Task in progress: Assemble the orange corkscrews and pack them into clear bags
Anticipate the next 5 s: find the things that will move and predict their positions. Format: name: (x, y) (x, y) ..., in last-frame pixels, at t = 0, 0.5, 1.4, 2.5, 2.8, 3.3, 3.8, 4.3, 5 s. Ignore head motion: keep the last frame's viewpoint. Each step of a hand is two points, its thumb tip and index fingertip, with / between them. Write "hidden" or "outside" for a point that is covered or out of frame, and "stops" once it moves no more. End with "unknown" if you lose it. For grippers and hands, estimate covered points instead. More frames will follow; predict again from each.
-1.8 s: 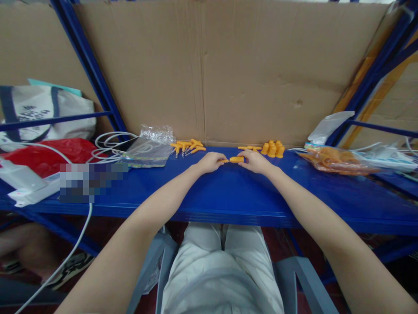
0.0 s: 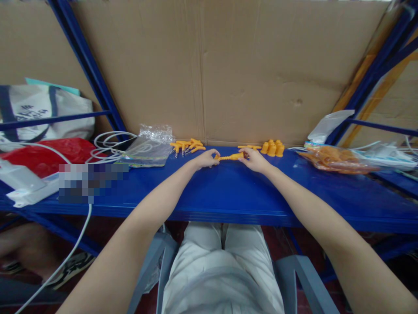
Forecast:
orange T-handle corkscrew: (220, 159) (219, 157) (220, 157) (220, 156) (220, 155) (224, 155) (226, 153) (227, 153) (227, 149)
orange corkscrew sleeve: (237, 156) (237, 156) (238, 157) (237, 156) (237, 155) (241, 154) (244, 154) stops
left hand: (218, 163)/(220, 157) (220, 163)/(221, 156) (222, 161)/(223, 156) (222, 160)/(221, 155) (222, 159)/(222, 155) (228, 159)/(227, 154) (228, 156)/(229, 152) (230, 156)/(229, 153) (231, 152)/(231, 150)
right hand: (239, 158)/(236, 152) (236, 158)/(236, 154) (239, 154)/(241, 160) (237, 156)/(241, 160) (237, 154)/(241, 160) (238, 146)/(245, 156) (241, 145)/(243, 157) (244, 145)/(246, 158) (240, 147)/(242, 158)

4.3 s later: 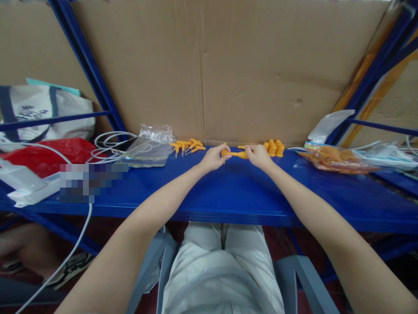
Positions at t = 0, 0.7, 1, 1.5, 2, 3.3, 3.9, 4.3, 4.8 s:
orange T-handle corkscrew: (227, 154) (227, 149) (228, 149) (231, 148) (221, 152) (240, 147) stops
orange T-handle corkscrew: (197, 142) (197, 142) (197, 142) (197, 142) (197, 142) (197, 142) (197, 142) (197, 142) (212, 156)
left hand: (229, 156)/(229, 153) (231, 152)/(231, 150) (231, 152)/(232, 150) (232, 153)/(234, 150) (218, 154)/(222, 151) (220, 161)/(225, 157) (217, 159)/(221, 157) (197, 156)/(198, 151) (215, 158)/(217, 161)
right hand: (243, 145)/(246, 158) (240, 148)/(242, 158) (240, 148)/(243, 159) (241, 154)/(244, 160) (239, 151)/(236, 154) (243, 155)/(243, 152) (243, 159)/(238, 154) stops

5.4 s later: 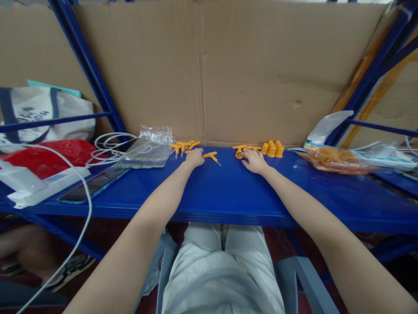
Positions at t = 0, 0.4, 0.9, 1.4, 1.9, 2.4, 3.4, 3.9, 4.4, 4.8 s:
orange T-handle corkscrew: (211, 155) (211, 155) (211, 155) (211, 155) (218, 160) (219, 162) (219, 163) (218, 158) stops
orange corkscrew sleeve: (272, 151) (272, 151) (272, 151) (272, 151) (272, 151) (272, 151) (267, 156) (262, 154) (245, 156) (244, 156)
orange T-handle corkscrew: (189, 152) (193, 152) (199, 151) (192, 152) stops
left hand: (201, 157)/(204, 152) (195, 158)/(201, 151) (196, 154)/(197, 153) (204, 157)/(209, 150) (215, 161)/(220, 158) (214, 163)/(218, 162) (215, 163)/(218, 162) (216, 164)/(218, 156) stops
right hand: (243, 160)/(238, 155) (243, 160)/(238, 155) (243, 160)/(239, 154) (243, 160)/(238, 155) (246, 155)/(240, 150) (272, 154)/(277, 143) (268, 150)/(266, 145) (258, 159)/(260, 157) (244, 160)/(239, 155) (245, 160)/(240, 156)

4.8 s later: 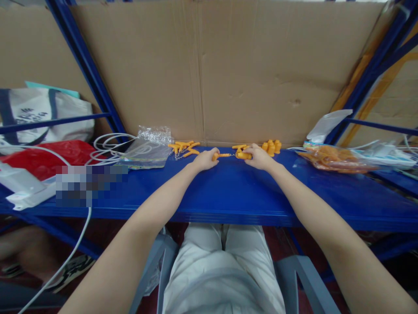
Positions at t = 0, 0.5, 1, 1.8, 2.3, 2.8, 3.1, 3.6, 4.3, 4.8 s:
right hand: (245, 160)/(240, 155) (239, 161)/(234, 157) (240, 160)/(233, 154) (235, 160)/(234, 154) (240, 150)/(242, 156) (238, 156)/(242, 156) (241, 145)/(243, 162) (242, 148)/(241, 158) (239, 154)/(239, 152) (237, 155)/(242, 158)

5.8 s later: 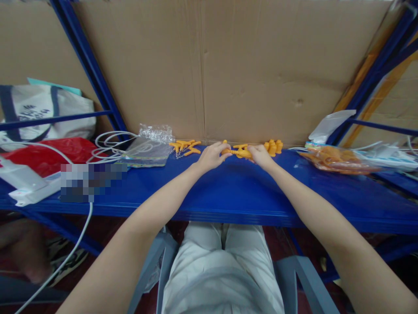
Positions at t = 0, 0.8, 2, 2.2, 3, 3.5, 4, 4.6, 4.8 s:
orange T-handle corkscrew: (227, 150) (222, 152) (222, 152) (222, 151) (244, 137) (237, 140) (236, 145) (232, 146) (233, 145)
orange corkscrew sleeve: (244, 154) (239, 153) (239, 154) (240, 153) (257, 143) (244, 144) (240, 149) (235, 149) (236, 150)
left hand: (230, 154)/(230, 151) (225, 154)/(224, 153) (224, 155)/(224, 153) (223, 153)/(224, 151) (207, 158)/(204, 149) (207, 158)/(204, 155) stops
right hand: (243, 144)/(245, 157) (239, 154)/(241, 157) (238, 149)/(243, 158) (240, 147)/(244, 156) (251, 138)/(254, 141) (239, 146)/(241, 142) (236, 150)/(239, 146) (233, 150)/(234, 145) (234, 151)/(235, 144)

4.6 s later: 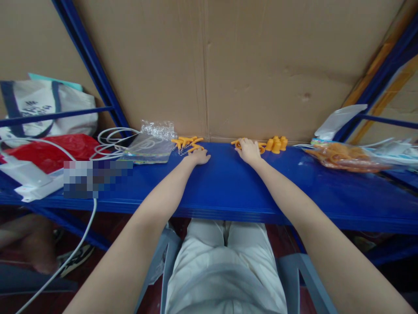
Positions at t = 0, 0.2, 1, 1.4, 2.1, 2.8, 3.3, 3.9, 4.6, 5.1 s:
orange T-handle corkscrew: (195, 148) (196, 148) (201, 148) (203, 148) (214, 156) stops
orange corkscrew sleeve: (276, 147) (276, 147) (276, 147) (276, 147) (276, 147) (276, 147) (276, 146) (273, 149) (272, 148) (263, 150)
left hand: (211, 154)/(207, 151) (211, 154)/(207, 151) (207, 153)/(203, 143) (205, 152)/(204, 147) (213, 154)/(217, 154) stops
right hand: (237, 147)/(238, 141) (238, 148)/(238, 141) (244, 150)/(241, 148) (244, 150)/(242, 148) (245, 151)/(242, 149) (261, 138)/(259, 132) (274, 148)/(278, 144) (269, 149)/(274, 142) (267, 153)/(269, 150) (260, 154)/(261, 149)

